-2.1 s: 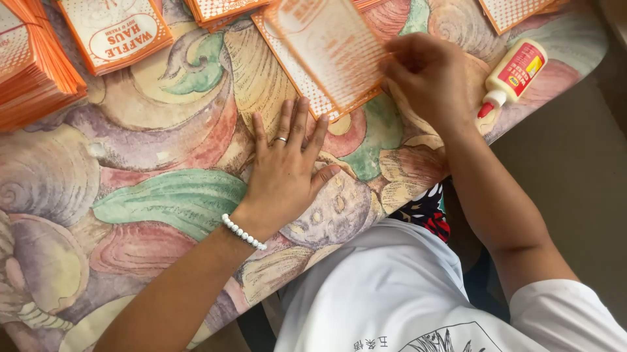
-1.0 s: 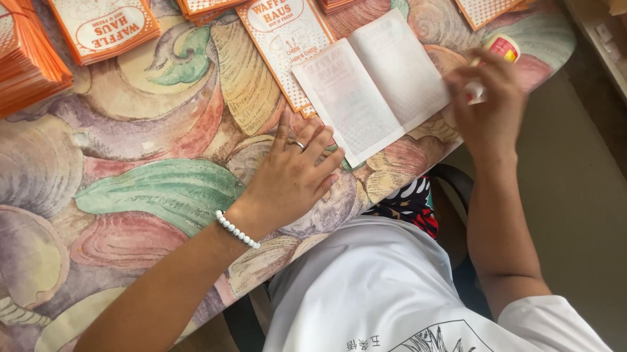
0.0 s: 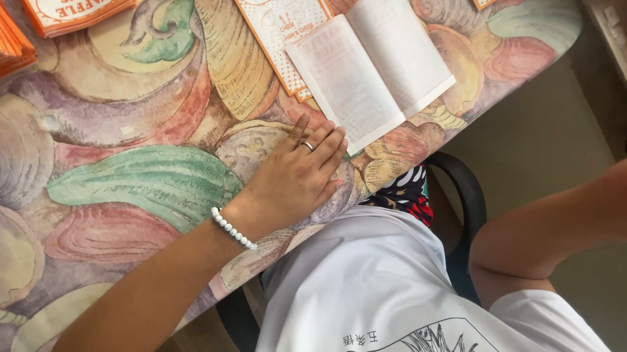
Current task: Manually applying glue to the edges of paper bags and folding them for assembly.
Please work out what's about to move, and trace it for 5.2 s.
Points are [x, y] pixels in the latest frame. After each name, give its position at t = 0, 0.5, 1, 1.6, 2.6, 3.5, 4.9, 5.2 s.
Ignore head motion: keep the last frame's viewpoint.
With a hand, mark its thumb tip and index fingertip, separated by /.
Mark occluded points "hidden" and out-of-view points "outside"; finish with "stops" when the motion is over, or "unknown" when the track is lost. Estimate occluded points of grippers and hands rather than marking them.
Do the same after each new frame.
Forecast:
white glue bottle with red nozzle: [471, 78] [428, 128] [440, 122] [433, 129] [410, 143] [471, 107] [538, 103] [538, 102]
orange and white Waffle Haus paper bag: [372, 71] [371, 68] [369, 70] [368, 71] [370, 74] [370, 73] [393, 69] [378, 82]
orange and white Waffle Haus paper bag: [282, 24] [282, 24] [282, 24] [282, 24] [282, 24] [282, 24] [282, 39] [265, 54]
left hand: [341, 182]/[345, 142] [339, 176]/[348, 146] [338, 176]/[347, 146] [338, 176]/[348, 145] [340, 175]/[348, 146] [345, 182]/[349, 147] [384, 121]/[390, 83] [363, 133]/[386, 104]
right hand: [626, 117]/[592, 95] [395, 128]/[410, 114] [410, 117]/[425, 118] [405, 121]/[419, 119] [385, 140]/[403, 127] [450, 94]/[458, 94] [544, 96]/[518, 94] [536, 98]/[516, 103]

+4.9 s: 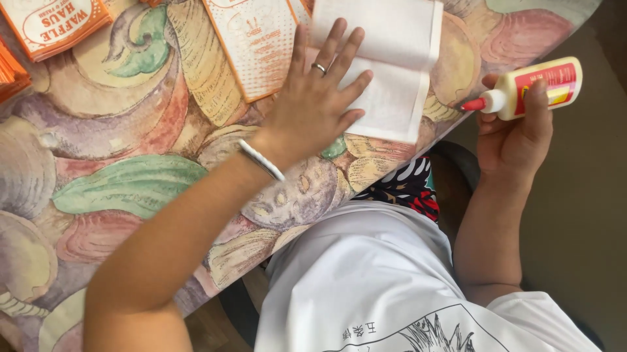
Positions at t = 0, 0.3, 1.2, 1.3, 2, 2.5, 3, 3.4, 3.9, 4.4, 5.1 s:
white glue bottle with red nozzle: [533, 89] [531, 90] [414, 132] [420, 127] [399, 137] [436, 110] [464, 92] [506, 69] [509, 70] [510, 22] [504, 23]
orange and white Waffle Haus paper bag: [372, 61] [355, 77] [348, 67] [347, 66] [346, 66] [348, 65] [345, 65] [345, 66] [347, 64] [358, 69] [385, 120]
orange and white Waffle Haus paper bag: [257, 39] [231, 55] stops
left hand: [366, 117]/[371, 75] [343, 131]/[366, 99] [351, 146]/[364, 115] [350, 147]/[365, 114] [351, 146]/[364, 117] [350, 146]/[366, 115] [349, 147]/[365, 115] [351, 147]/[365, 115] [350, 147]/[366, 115] [352, 151]/[358, 133] [368, 174]/[323, 168]
right hand: [540, 81]/[515, 79] [528, 84]/[512, 90] [391, 127]/[412, 115] [397, 121]/[419, 109] [378, 134]/[398, 119] [418, 98]/[437, 91] [444, 78]/[462, 76] [485, 55]/[498, 71] [483, 57]/[497, 73] [493, 17]/outside [414, 85]/[414, 69]

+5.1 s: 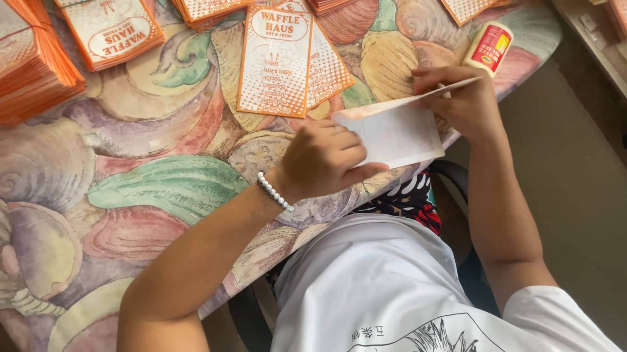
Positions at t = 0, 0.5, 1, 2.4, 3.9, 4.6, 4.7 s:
orange and white Waffle Haus paper bag: [397, 127] [396, 186] [405, 139] [383, 155] [386, 121] [370, 148] [368, 144]
left hand: [388, 166]/[347, 164] [366, 140]/[374, 164] [363, 134]/[369, 124] [364, 123]/[364, 118] [337, 103]/[335, 96] [332, 178]/[334, 149] [334, 185]/[334, 150]
right hand: [417, 102]/[418, 88] [403, 141]/[400, 145] [531, 79]/[410, 33] [382, 139]/[390, 85] [421, 100]/[456, 56] [379, 102]/[375, 89] [362, 135]/[346, 130]

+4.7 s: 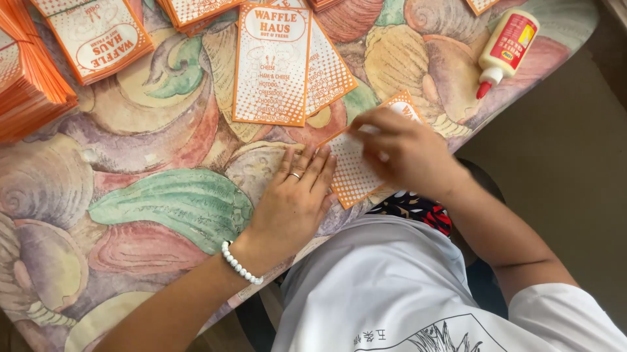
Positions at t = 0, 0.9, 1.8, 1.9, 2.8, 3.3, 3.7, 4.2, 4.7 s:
orange and white Waffle Haus paper bag: [372, 152] [368, 151] [382, 153] [388, 161] hidden hidden hidden hidden hidden
orange and white Waffle Haus paper bag: [271, 65] [271, 65] [271, 65] [271, 65] [293, 62] [357, 39] [338, 63] [346, 75] [349, 74]
left hand: [336, 195]/[336, 158] [329, 194]/[333, 161] [351, 208]/[346, 183] [352, 213]/[350, 192] [334, 158]/[302, 118] [340, 157]/[328, 112] [314, 137]/[323, 97] [319, 148]/[319, 122] [319, 158]/[325, 134]
right hand: [366, 143]/[348, 138] [391, 119]/[369, 119] [463, 218]/[445, 200] [408, 209]/[400, 188] [324, 106]/[344, 51] [402, 54]/[400, 43] [318, 138]/[322, 119] [410, 71]/[409, 48] [484, 38]/[497, 35]

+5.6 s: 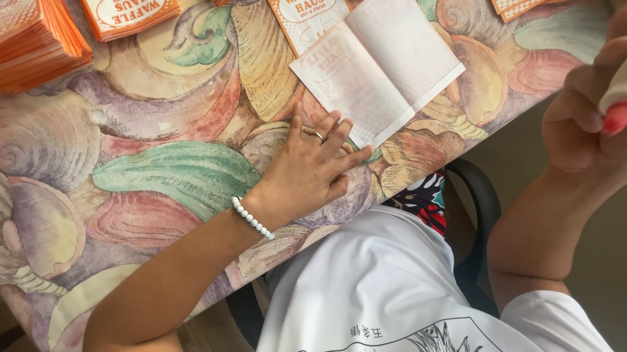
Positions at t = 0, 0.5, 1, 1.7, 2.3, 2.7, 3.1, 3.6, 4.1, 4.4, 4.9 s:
white glue bottle with red nozzle: [617, 96] [565, 118] [562, 122] [425, 141] [432, 141] [472, 113] [459, 119] [460, 121] [494, 97] [493, 97] [572, 100]
left hand: [350, 180]/[373, 148] [353, 179]/[374, 147] [351, 177]/[365, 150] [351, 179]/[369, 146] [350, 180]/[368, 146] [349, 180]/[368, 146] [350, 180]/[370, 144] [350, 180]/[370, 145] [348, 177]/[368, 147] [348, 177]/[368, 147] [360, 123]/[397, 117]
right hand: [609, 89]/outside [578, 117]/[570, 97] [504, 119]/[548, 105] [396, 140]/[412, 133] [405, 133]/[419, 129] [443, 105]/[459, 115] [433, 108]/[446, 117] [434, 110]/[446, 114] [473, 85]/[475, 99] [474, 86]/[480, 99] [578, 88]/[550, 100]

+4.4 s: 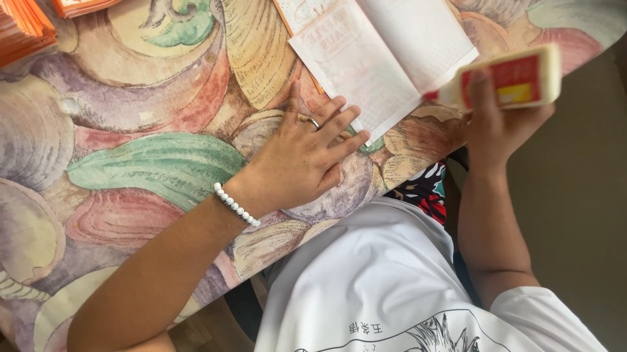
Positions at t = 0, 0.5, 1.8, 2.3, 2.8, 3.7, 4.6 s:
white glue bottle with red nozzle: [504, 81] [585, 84] [449, 144] [452, 136] [462, 129] [486, 110] [541, 74]
orange and white Waffle Haus paper bag: [385, 51] [385, 59] [369, 61] [365, 64] [363, 67] [364, 66] [368, 63]
left hand: [346, 168]/[368, 135] [359, 110]/[399, 103] [370, 149]/[392, 113] [366, 151]/[384, 105] [365, 151]/[380, 104] stops
right hand: [483, 69]/[488, 83] [595, 71]/[563, 84] [417, 142]/[436, 127] [416, 130]/[434, 124] [427, 121]/[444, 116] [455, 100]/[471, 103] [515, 61]/[524, 80]

